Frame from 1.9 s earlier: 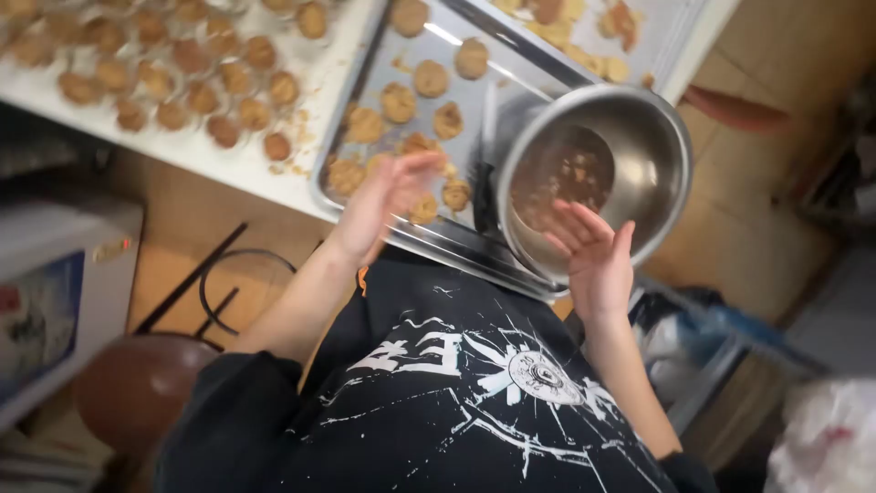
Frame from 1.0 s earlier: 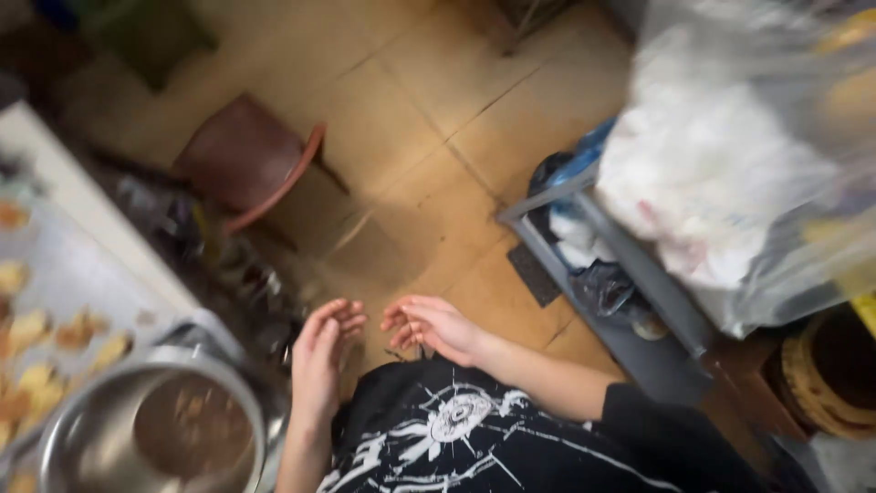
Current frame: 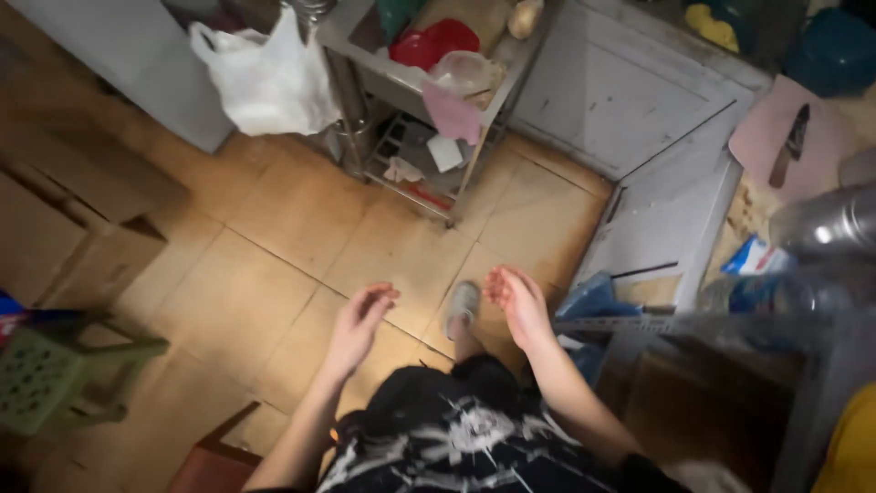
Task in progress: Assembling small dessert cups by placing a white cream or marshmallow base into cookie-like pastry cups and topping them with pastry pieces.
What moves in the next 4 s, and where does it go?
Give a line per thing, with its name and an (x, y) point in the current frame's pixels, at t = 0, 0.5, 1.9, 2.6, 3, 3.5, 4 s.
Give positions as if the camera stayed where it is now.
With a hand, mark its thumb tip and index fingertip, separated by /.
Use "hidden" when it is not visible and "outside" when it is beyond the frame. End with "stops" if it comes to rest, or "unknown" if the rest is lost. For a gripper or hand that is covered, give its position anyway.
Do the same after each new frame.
red mesh dishcloth: hidden outside outside outside outside (478, 56) hidden
left hand: (385, 297)/(391, 283) (423, 135)/(421, 134) (436, 51)/(448, 50) (439, 41)/(454, 41) (465, 34)/(475, 38) (447, 36)/(447, 39) (434, 24)/(420, 39)
right hand: (503, 266)/(492, 264) (531, 2)/(525, 5) (438, 54)/(445, 52) outside outside (458, 35)/(451, 41) (451, 60)/(441, 74)

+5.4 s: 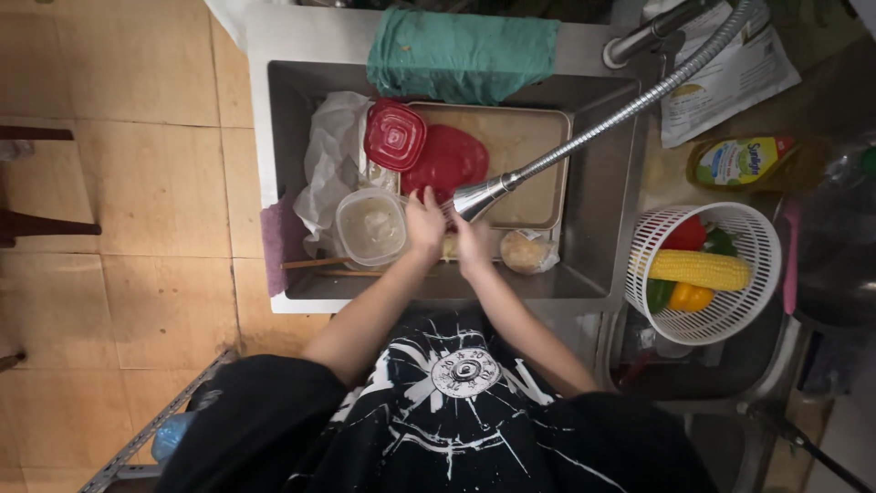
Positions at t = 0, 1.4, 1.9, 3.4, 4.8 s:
red mesh dishcloth: hidden (457, 216) (601, 193) hidden hidden
left hand: (429, 185)/(421, 184) (406, 188)/(420, 186) (422, 183)/(437, 196) (279, 339)/(279, 301) outside
right hand: (452, 206)/(441, 207) (441, 209)/(450, 195) (583, 179)/(585, 188) (366, 272)/(358, 242) outside

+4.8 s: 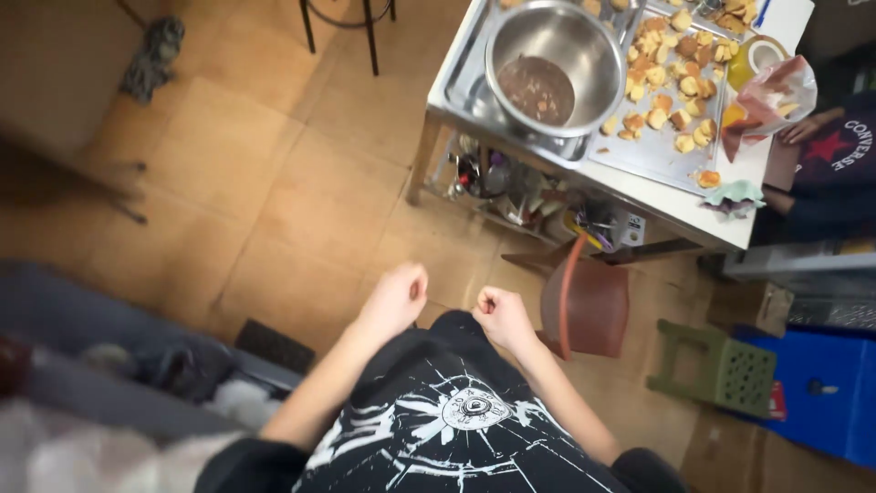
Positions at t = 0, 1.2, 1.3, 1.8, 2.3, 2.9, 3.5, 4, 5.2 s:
round soaked cake piece: hidden (608, 40) (608, 40) (608, 40) (608, 40) (608, 40) (608, 40) (597, 66) (596, 51)
left hand: (422, 295)/(421, 288) outside/(304, 12) outside/(314, 6) outside outside outside outside outside outside
right hand: (476, 311)/(487, 306) (400, 95)/(384, 113) (396, 91)/(385, 107) outside outside/(552, 1) outside (524, 9)/(529, 19) (593, 76)/(601, 93) (592, 63)/(600, 69)

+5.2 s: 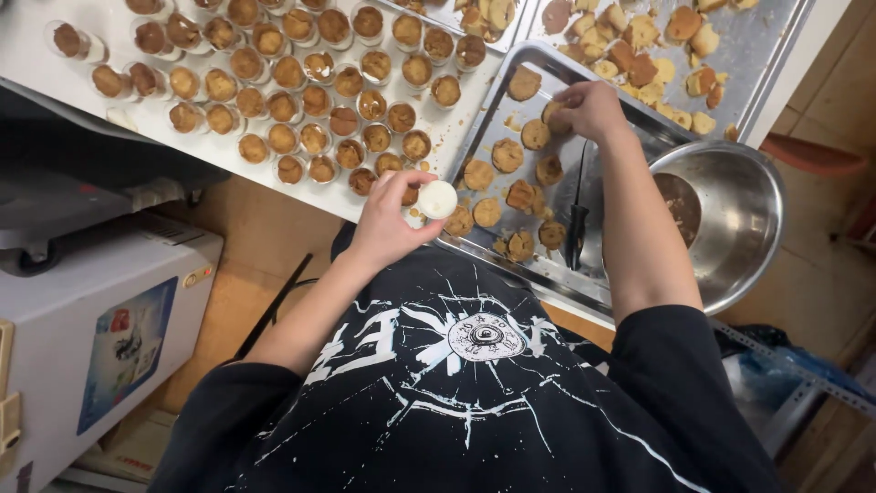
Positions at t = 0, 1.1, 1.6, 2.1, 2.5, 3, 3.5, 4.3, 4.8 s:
small clear cup of cream: (433, 201) (493, 185) (498, 192) (504, 198) (505, 200) (510, 205) (516, 213) stops
round soaked cake piece: (557, 116) (514, 192) (510, 193) (521, 200) (522, 203) (529, 209) (535, 215) stops
left hand: (441, 219)/(428, 182) (497, 214)/(496, 163) (494, 218)/(496, 166) (500, 226)/(506, 175) (507, 230)/(508, 176) (512, 233)/(513, 180) (520, 240)/(525, 188) stops
right hand: (557, 116)/(560, 99) (515, 191)/(521, 174) (502, 191)/(517, 170) (513, 207)/(538, 167) (528, 222)/(538, 205) (520, 254)/(531, 224) (513, 255)/(525, 213) (527, 267)/(539, 225) (530, 267)/(540, 221)

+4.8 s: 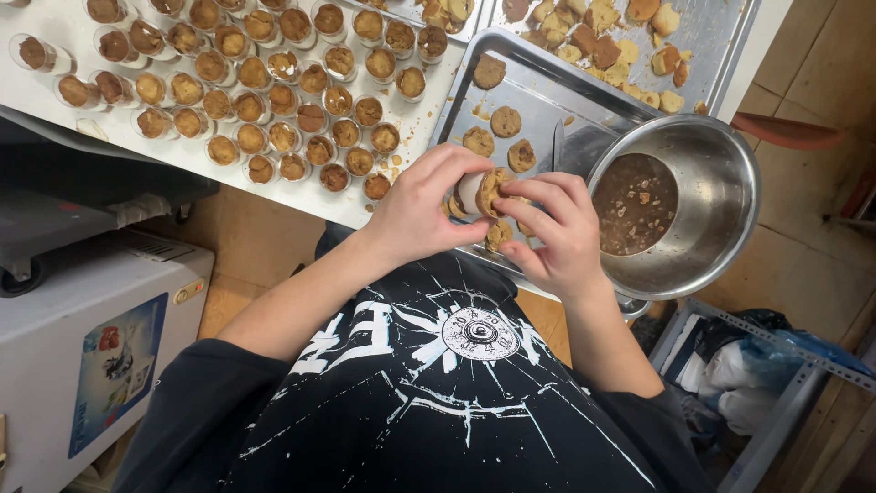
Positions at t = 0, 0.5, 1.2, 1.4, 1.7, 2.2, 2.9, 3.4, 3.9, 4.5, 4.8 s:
small clear cup of cream: (480, 193) (480, 199) (487, 199) (470, 200) (392, 194) (176, 193) (203, 129) stops
round soaked cake piece: (494, 192) (491, 198) (496, 197) (479, 198) (397, 190) (180, 189) (202, 129) stops
small clear cup of cream: hidden hidden hidden hidden hidden hidden outside outside (7, 14) (329, 148) (349, 174)
left hand: (486, 219)/(487, 168) (486, 223)/(488, 173) (485, 224)/(486, 172) (472, 225)/(469, 173) (397, 220)/(379, 172) (205, 199)/(171, 178) (90, 71)/(50, 49) (31, 22)/outside (29, 43)/outside (339, 174)/(328, 124) (358, 196)/(348, 151)
right hand: (492, 246)/(500, 201) (485, 251)/(492, 193) (516, 258)/(519, 212) (493, 259)/(500, 212) (480, 232)/(485, 205) (401, 195)/(403, 186) (293, 134)/(303, 131) (348, 169)/(349, 165) (511, 223)/(511, 224) (519, 155)/(538, 149) (517, 153)/(528, 151)

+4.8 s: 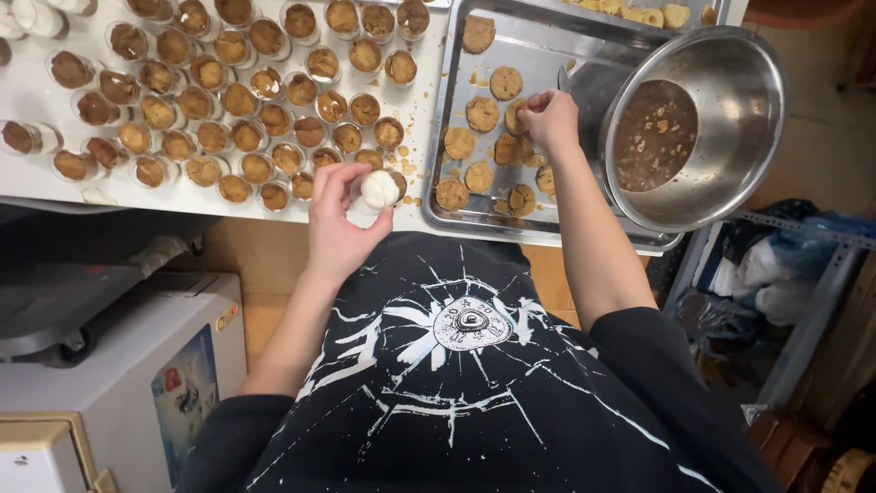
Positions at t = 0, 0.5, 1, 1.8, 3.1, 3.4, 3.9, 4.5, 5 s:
small clear cup of cream: (376, 192) (405, 188) (452, 173) (478, 169) (496, 179) (503, 183) (511, 195) (527, 203) (525, 202)
round soaked cake piece: (517, 116) (516, 123) (537, 121) (493, 172) (505, 177) (511, 183) (520, 197) stops
left hand: (387, 208)/(368, 167) (417, 202)/(399, 162) (465, 190)/(456, 147) (491, 194)/(487, 141) (504, 205)/(504, 141) (513, 212)/(513, 145) (520, 223)/(521, 153) (528, 230)/(532, 158) (526, 227)/(529, 161)
right hand: (521, 112)/(531, 107) (516, 122)/(524, 114) (539, 121)/(547, 111) (508, 172)/(512, 152) (508, 190)/(508, 169) (514, 197)/(515, 171) (515, 208)/(517, 183) (529, 218)/(525, 202) (536, 239)/(529, 218)

